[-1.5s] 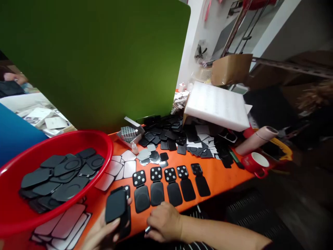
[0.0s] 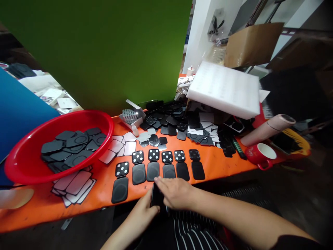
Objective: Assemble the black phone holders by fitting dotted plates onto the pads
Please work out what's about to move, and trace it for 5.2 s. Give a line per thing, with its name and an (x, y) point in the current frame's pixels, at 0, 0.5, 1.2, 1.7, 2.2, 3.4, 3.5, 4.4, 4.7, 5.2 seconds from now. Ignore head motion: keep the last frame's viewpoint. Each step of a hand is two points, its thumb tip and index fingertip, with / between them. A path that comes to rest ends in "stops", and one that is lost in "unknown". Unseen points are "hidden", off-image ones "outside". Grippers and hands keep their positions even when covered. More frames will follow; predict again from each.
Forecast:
black folding phone holder: (156, 196) (164, 192) (164, 191) (165, 192) (166, 187) (165, 186) (165, 187) (170, 184) stops
left hand: (159, 210)/(163, 184) (164, 197)/(165, 189) (163, 196)/(163, 187) (164, 197)/(164, 185) (165, 195)/(165, 186) (158, 196)/(164, 194) (158, 196)/(165, 194) (169, 193)/(166, 185) stops
right hand: (165, 199)/(156, 180) (167, 164)/(168, 171) (166, 161)/(166, 170) (169, 160)/(170, 171) (170, 160)/(176, 169) (178, 155)/(166, 159) (178, 155)/(167, 160) (180, 156)/(174, 167) (175, 161)/(170, 164) (175, 161)/(173, 168)

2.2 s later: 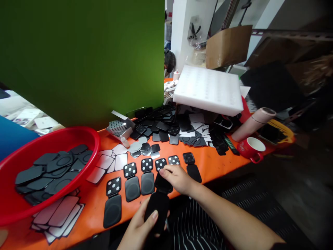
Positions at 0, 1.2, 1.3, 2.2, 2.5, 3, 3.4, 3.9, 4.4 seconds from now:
black folding phone holder: (159, 201) (157, 201) (157, 202) (163, 197) (164, 198) (163, 198) (162, 192) (163, 195) (161, 198)
left hand: (158, 210)/(160, 198) (151, 212)/(158, 209) (151, 213)/(158, 210) (162, 207)/(161, 197) (163, 207)/(162, 200) (163, 206)/(163, 198) (159, 206)/(160, 193) (158, 208)/(162, 195) (158, 203)/(160, 192)
right hand: (161, 171)/(169, 179) (166, 165)/(156, 171) (166, 165)/(157, 171) (169, 166)/(165, 178) (165, 171)/(161, 175) (165, 171)/(165, 178) (170, 170)/(168, 176) (169, 167)/(172, 180) (166, 157)/(158, 168)

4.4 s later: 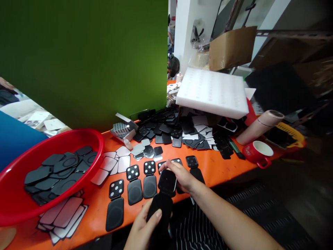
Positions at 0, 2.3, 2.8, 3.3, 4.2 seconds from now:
black folding phone holder: (163, 203) (170, 195) (169, 195) (168, 198) (160, 203)
right hand: (168, 160)/(161, 172) (169, 171)/(160, 177) (167, 173)/(158, 178) (171, 171)/(161, 176) (163, 174)/(160, 183)

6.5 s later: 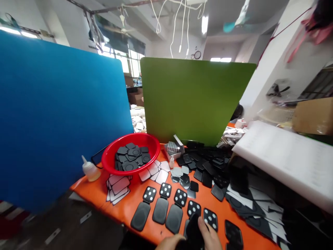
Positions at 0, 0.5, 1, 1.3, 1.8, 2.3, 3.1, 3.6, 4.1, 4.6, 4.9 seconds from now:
black folding phone holder: (192, 235) (165, 228) (131, 191) (131, 194) stops
black folding phone holder: hidden hidden hidden hidden hidden hidden hidden (167, 204) (174, 216) (190, 225) outside
right hand: (198, 215)/(192, 227) (183, 216)/(177, 230) (193, 215)/(189, 224) (185, 210)/(183, 220) (196, 225)/(195, 238) (190, 221)/(190, 236) unknown

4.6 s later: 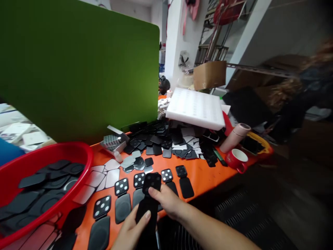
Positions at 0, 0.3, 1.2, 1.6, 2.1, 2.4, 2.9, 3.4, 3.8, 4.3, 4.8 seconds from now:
black folding phone holder: (149, 201) (198, 180) (195, 179) stops
black folding phone holder: hidden hidden (57, 172) (45, 187) (145, 184) (146, 195) (147, 200) (142, 206) (144, 208) (116, 223) (126, 226)
thin silver pry tool: (158, 240) (158, 240) (158, 240) (158, 240) (158, 240) (158, 240) (158, 240) (158, 240) (158, 240) (158, 240) (156, 249)
left hand: (152, 212)/(154, 204) (138, 212)/(143, 207) (37, 185)/(49, 175) (18, 218)/(43, 186) (136, 211)/(134, 187) (142, 195)/(142, 187) (144, 199)/(145, 188) (144, 197)/(143, 191) (137, 193)/(139, 187) (125, 205)/(129, 194) (123, 209)/(130, 196)
right hand: (153, 187)/(147, 192) (195, 166)/(194, 165) (198, 168)/(198, 168) (195, 168)/(196, 167) (145, 183)/(141, 177) (149, 185)/(141, 188) (162, 173)/(152, 190) (151, 199)/(150, 204) (152, 193)/(149, 198) (160, 224)/(161, 232) (156, 241)/(156, 242)

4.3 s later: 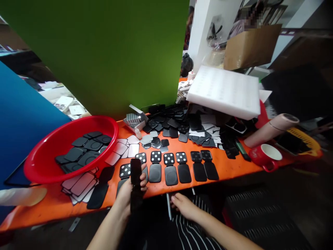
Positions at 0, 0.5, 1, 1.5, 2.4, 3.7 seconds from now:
black folding phone holder: (136, 184) (143, 188) (150, 209) (160, 183) (162, 181) (165, 184)
thin silver pry tool: (169, 207) (165, 212) (168, 179) (163, 176) (167, 179) (176, 180)
left hand: (142, 172)/(146, 165) (141, 174)/(147, 166) (151, 197)/(163, 187) (160, 193)/(161, 174) (166, 197)/(167, 179) (166, 191)/(170, 181)
right hand: (171, 194)/(171, 200) (167, 205)/(166, 206) (165, 185)/(172, 183) (165, 179)/(164, 183) (167, 181)/(165, 187) (169, 183)/(170, 186)

